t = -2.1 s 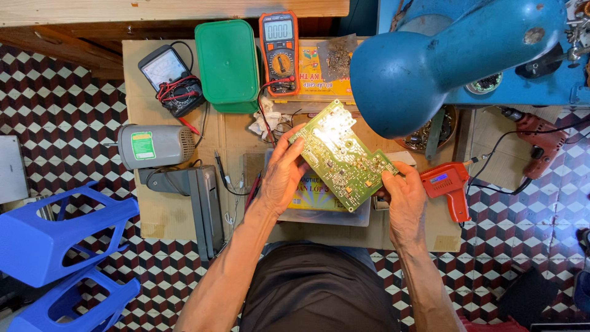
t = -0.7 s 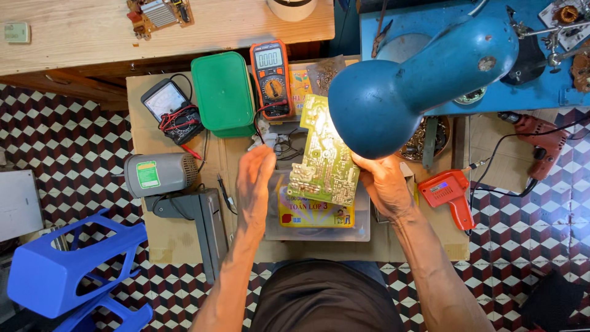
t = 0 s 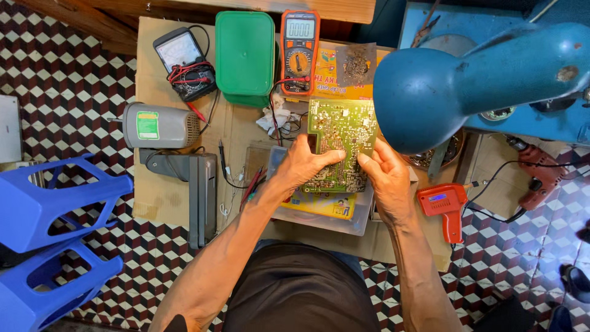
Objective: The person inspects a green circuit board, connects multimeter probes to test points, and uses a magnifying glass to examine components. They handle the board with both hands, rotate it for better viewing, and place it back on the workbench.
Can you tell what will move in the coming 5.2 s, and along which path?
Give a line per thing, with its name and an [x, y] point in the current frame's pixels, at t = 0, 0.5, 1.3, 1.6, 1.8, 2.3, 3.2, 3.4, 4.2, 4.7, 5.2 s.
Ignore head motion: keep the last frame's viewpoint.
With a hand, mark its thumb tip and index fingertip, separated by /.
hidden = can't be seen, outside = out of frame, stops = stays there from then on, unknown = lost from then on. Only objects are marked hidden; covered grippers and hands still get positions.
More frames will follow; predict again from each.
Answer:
green circuit board: [339, 148] [339, 150] [335, 153] [335, 154] [334, 154] [332, 154] [330, 155] [330, 155] [331, 160] [333, 163] [345, 169]
left hand: [343, 155]/[334, 137] [346, 157]/[328, 136] [346, 158]/[327, 140] [343, 160]/[323, 143] [343, 160]/[327, 142] [341, 161]/[328, 144] [341, 161]/[329, 143] [341, 162]/[328, 142] [340, 167]/[326, 145] [342, 171]/[322, 148] [336, 176]/[332, 154]
right hand: [362, 156]/[360, 134] [360, 158]/[362, 134] [358, 159]/[359, 137] [357, 159]/[357, 138] [356, 159]/[358, 138] [355, 161]/[358, 139] [355, 164]/[360, 141] [355, 164]/[360, 141] [361, 160]/[355, 148] [363, 163]/[356, 153] [374, 170]/[365, 157]

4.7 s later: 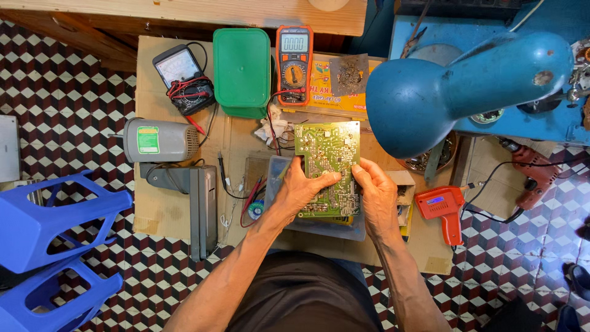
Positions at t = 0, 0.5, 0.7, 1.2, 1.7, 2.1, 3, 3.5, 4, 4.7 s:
green circuit board: [328, 169] [340, 175] [350, 183] [347, 215] [334, 236] [337, 239] [321, 267] [329, 266] [338, 313] [324, 230]
left hand: [337, 176]/[317, 154] [331, 180]/[327, 160] [323, 181]/[333, 164] [335, 215]/[336, 184] [327, 223]/[326, 198] [301, 213]/[304, 190] [289, 231]/[312, 218] [293, 231]/[313, 222] [304, 325]/[337, 269] [312, 212]/[318, 201]
right hand: [357, 168]/[350, 158] [368, 174]/[359, 162] [375, 179]/[366, 167] [365, 204]/[356, 186] [354, 240]/[345, 215] [371, 247]/[363, 223] [364, 240]/[349, 226] [366, 237]/[353, 224] [355, 239]/[340, 232] [383, 244]/[383, 230]

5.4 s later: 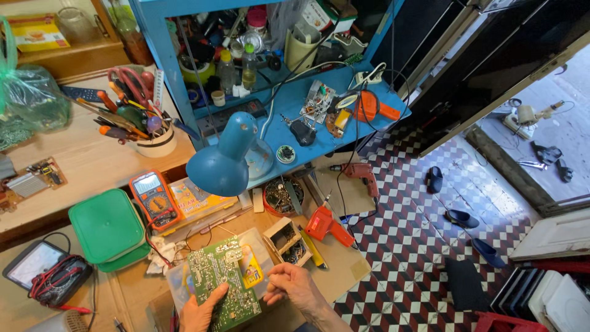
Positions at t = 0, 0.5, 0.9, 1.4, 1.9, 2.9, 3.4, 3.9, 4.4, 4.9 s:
green circuit board: [222, 281] [223, 280] [224, 282] [227, 286] [227, 282] [213, 264] stops
red soldering gun: [324, 225] [324, 225] [324, 225] [324, 225] [324, 225] [324, 225] [324, 225] [320, 215] [306, 214] [319, 206]
left hand: [223, 287]/[218, 279] [222, 283]/[220, 278] [223, 285]/[218, 278] [211, 291]/[211, 285] [206, 294]/[203, 285] [321, 282]/[320, 269] [282, 242]/[289, 264] [291, 226]/[300, 234] [309, 210]/[312, 210] [346, 199]/[344, 199]
right hand: [274, 274]/[269, 275] [258, 280]/[260, 277] [264, 279]/[260, 289] [277, 285]/[270, 300] [331, 295]/[320, 309] [349, 269]/[345, 260] [331, 238]/[322, 235] [333, 218]/[325, 222] [362, 182]/[352, 187] [396, 178]/[385, 185]

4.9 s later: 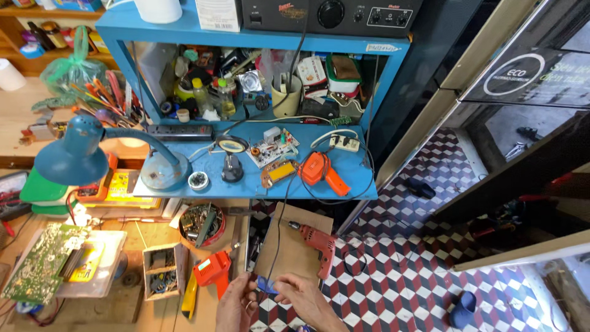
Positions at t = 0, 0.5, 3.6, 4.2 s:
left hand: [242, 278]/[247, 278] [238, 300]/[241, 302] [309, 203]/[306, 203] [322, 210]/[318, 211]
right hand: [279, 283]/[275, 285] [342, 297]/[335, 291] [264, 99]/[266, 80] [278, 85]/[280, 66]

